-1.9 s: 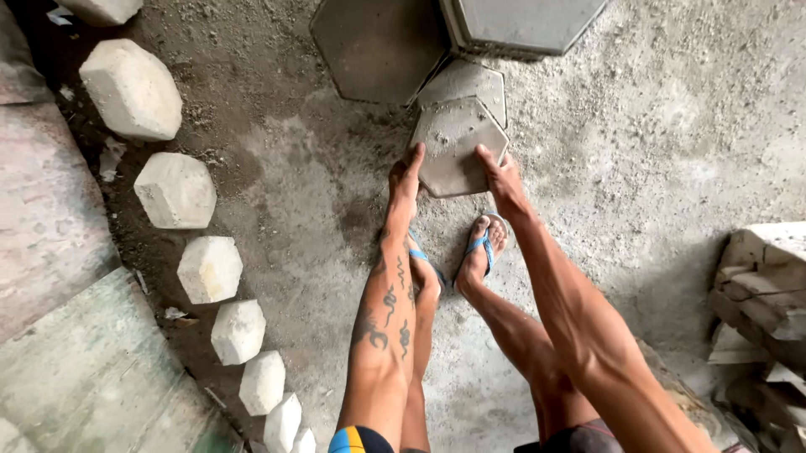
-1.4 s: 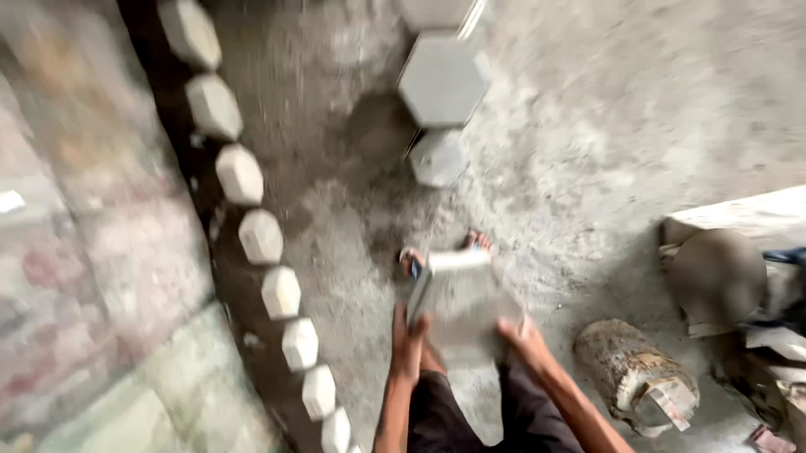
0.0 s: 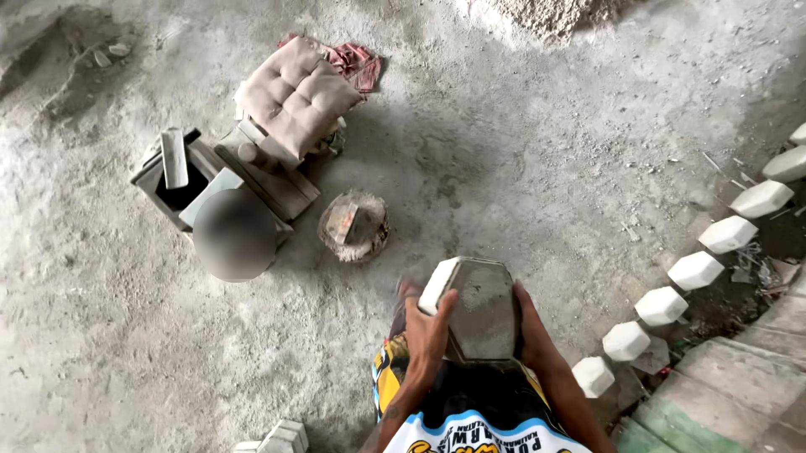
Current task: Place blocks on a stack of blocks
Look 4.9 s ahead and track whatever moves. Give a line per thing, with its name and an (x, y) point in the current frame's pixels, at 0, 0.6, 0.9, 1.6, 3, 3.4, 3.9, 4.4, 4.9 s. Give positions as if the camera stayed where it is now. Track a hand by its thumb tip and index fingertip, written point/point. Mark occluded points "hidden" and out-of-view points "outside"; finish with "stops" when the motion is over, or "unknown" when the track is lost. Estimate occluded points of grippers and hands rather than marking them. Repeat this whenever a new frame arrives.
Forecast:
stacked grey hexagonal paving blocks: (476, 308) (457, 31) outside outside outside outside outside outside outside
left hand: (450, 294)/(436, 297) (438, 15)/(416, 49) outside outside outside outside outside outside outside
right hand: (512, 284)/(488, 295) outside/(477, 34) outside outside outside outside outside outside outside

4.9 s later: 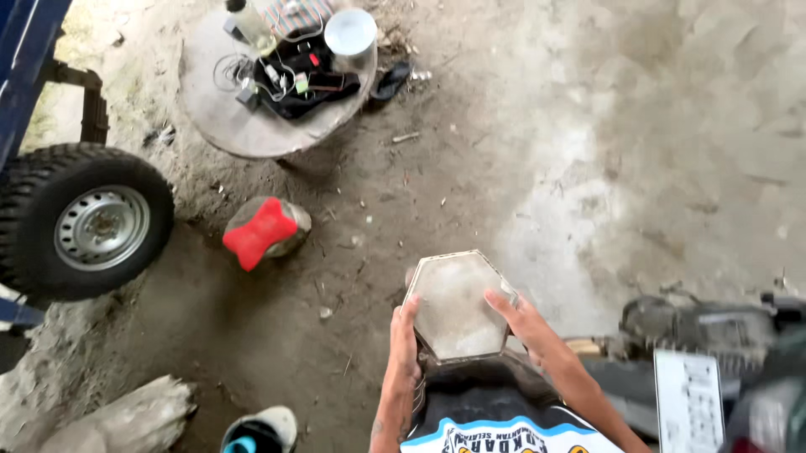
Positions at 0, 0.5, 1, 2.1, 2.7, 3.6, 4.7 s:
stacked grey hexagonal paving blocks: (460, 306) (440, 53) outside outside outside outside outside
left hand: (414, 289)/(415, 308) (402, 48)/(400, 79) outside outside outside outside outside
right hand: (482, 285)/(493, 285) (456, 17)/(482, 60) outside outside outside outside outside

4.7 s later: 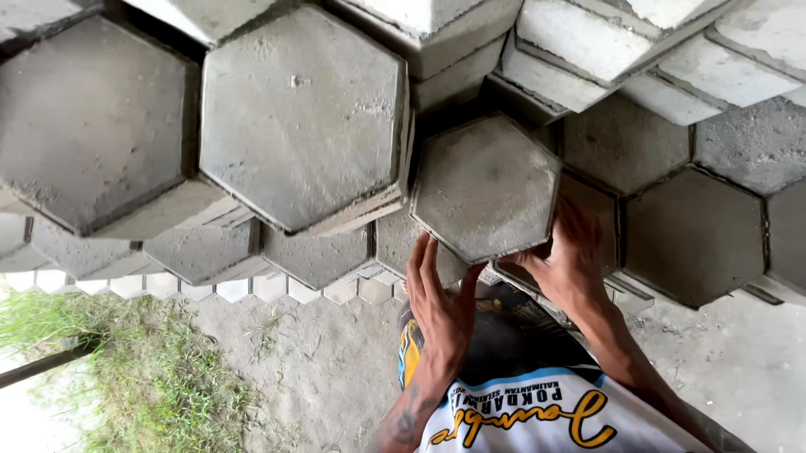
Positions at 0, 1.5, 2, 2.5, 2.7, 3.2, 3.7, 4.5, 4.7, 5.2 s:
stacked grey hexagonal paving blocks: (486, 190) (482, 152) (482, 152) hidden hidden hidden hidden hidden hidden hidden
left hand: (489, 263)/(436, 238) (698, 447)/(765, 376) outside outside outside outside outside outside outside outside
right hand: (499, 253)/(544, 200) (786, 350)/(716, 281) outside/(712, 451) outside outside outside outside outside outside outside

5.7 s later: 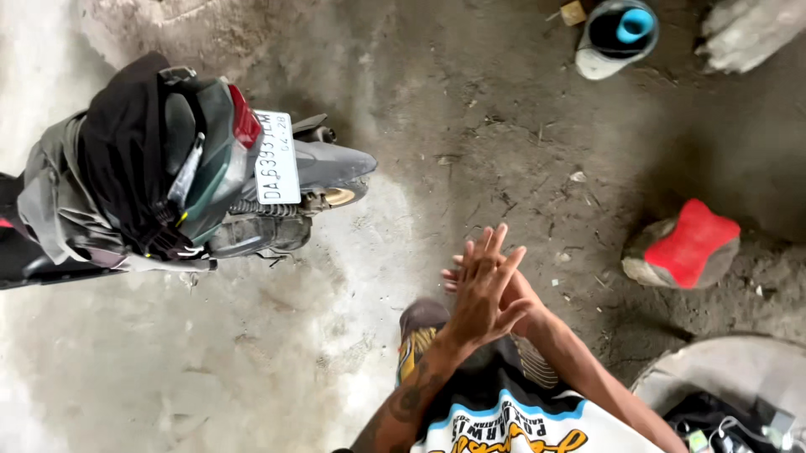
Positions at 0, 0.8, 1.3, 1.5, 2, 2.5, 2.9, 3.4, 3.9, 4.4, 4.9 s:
left hand: (531, 298)/(516, 244) outside outside outside outside outside outside outside outside outside outside
right hand: (483, 259)/(458, 259) outside outside outside outside outside outside outside outside outside outside

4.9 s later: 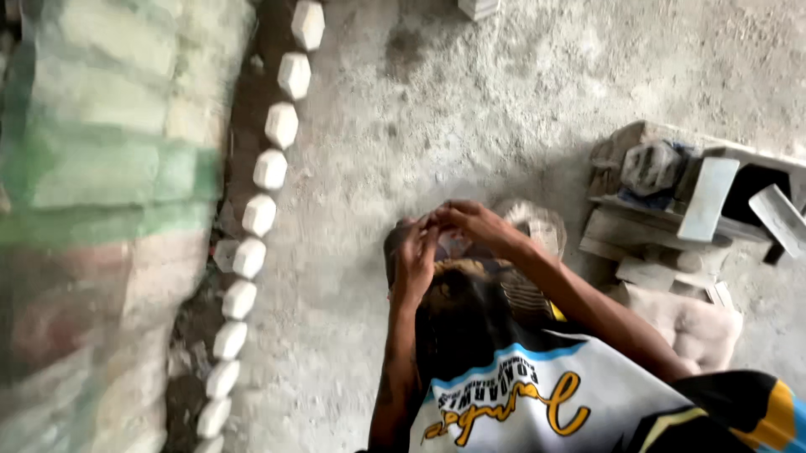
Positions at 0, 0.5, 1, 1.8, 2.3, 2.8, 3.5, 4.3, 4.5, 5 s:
stacked grey hexagonal paving blocks: hidden outside outside outside outside outside (449, 73) (538, 447) outside outside
left hand: (440, 228)/(441, 214) outside outside outside outside/(459, 6) outside (473, 43)/(475, 54) (570, 441)/(564, 416) outside outside
right hand: (437, 218)/(433, 232) outside outside outside outside/(489, 15) outside/(477, 4) (448, 101)/(433, 113) outside/(506, 446) outside outside

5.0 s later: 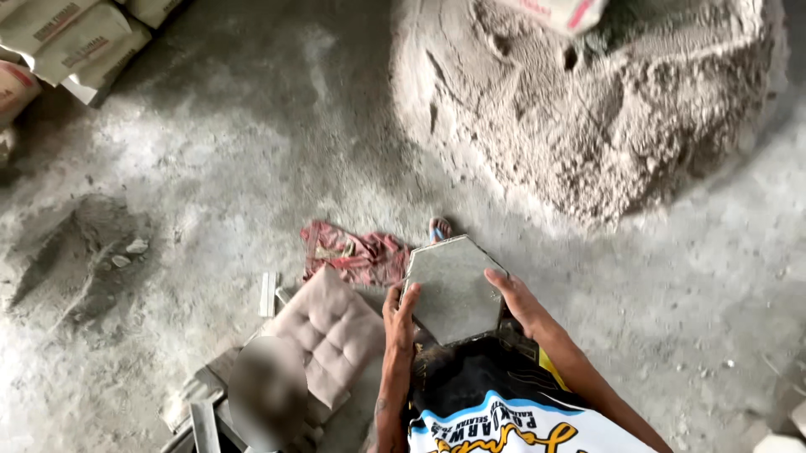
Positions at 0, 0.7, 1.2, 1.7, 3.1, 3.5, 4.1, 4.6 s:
stacked grey hexagonal paving blocks: (455, 289) outside outside outside outside outside outside outside
left hand: (417, 281)/(415, 283) outside outside outside outside outside outside outside
right hand: (488, 264)/(495, 264) outside outside outside outside outside outside outside

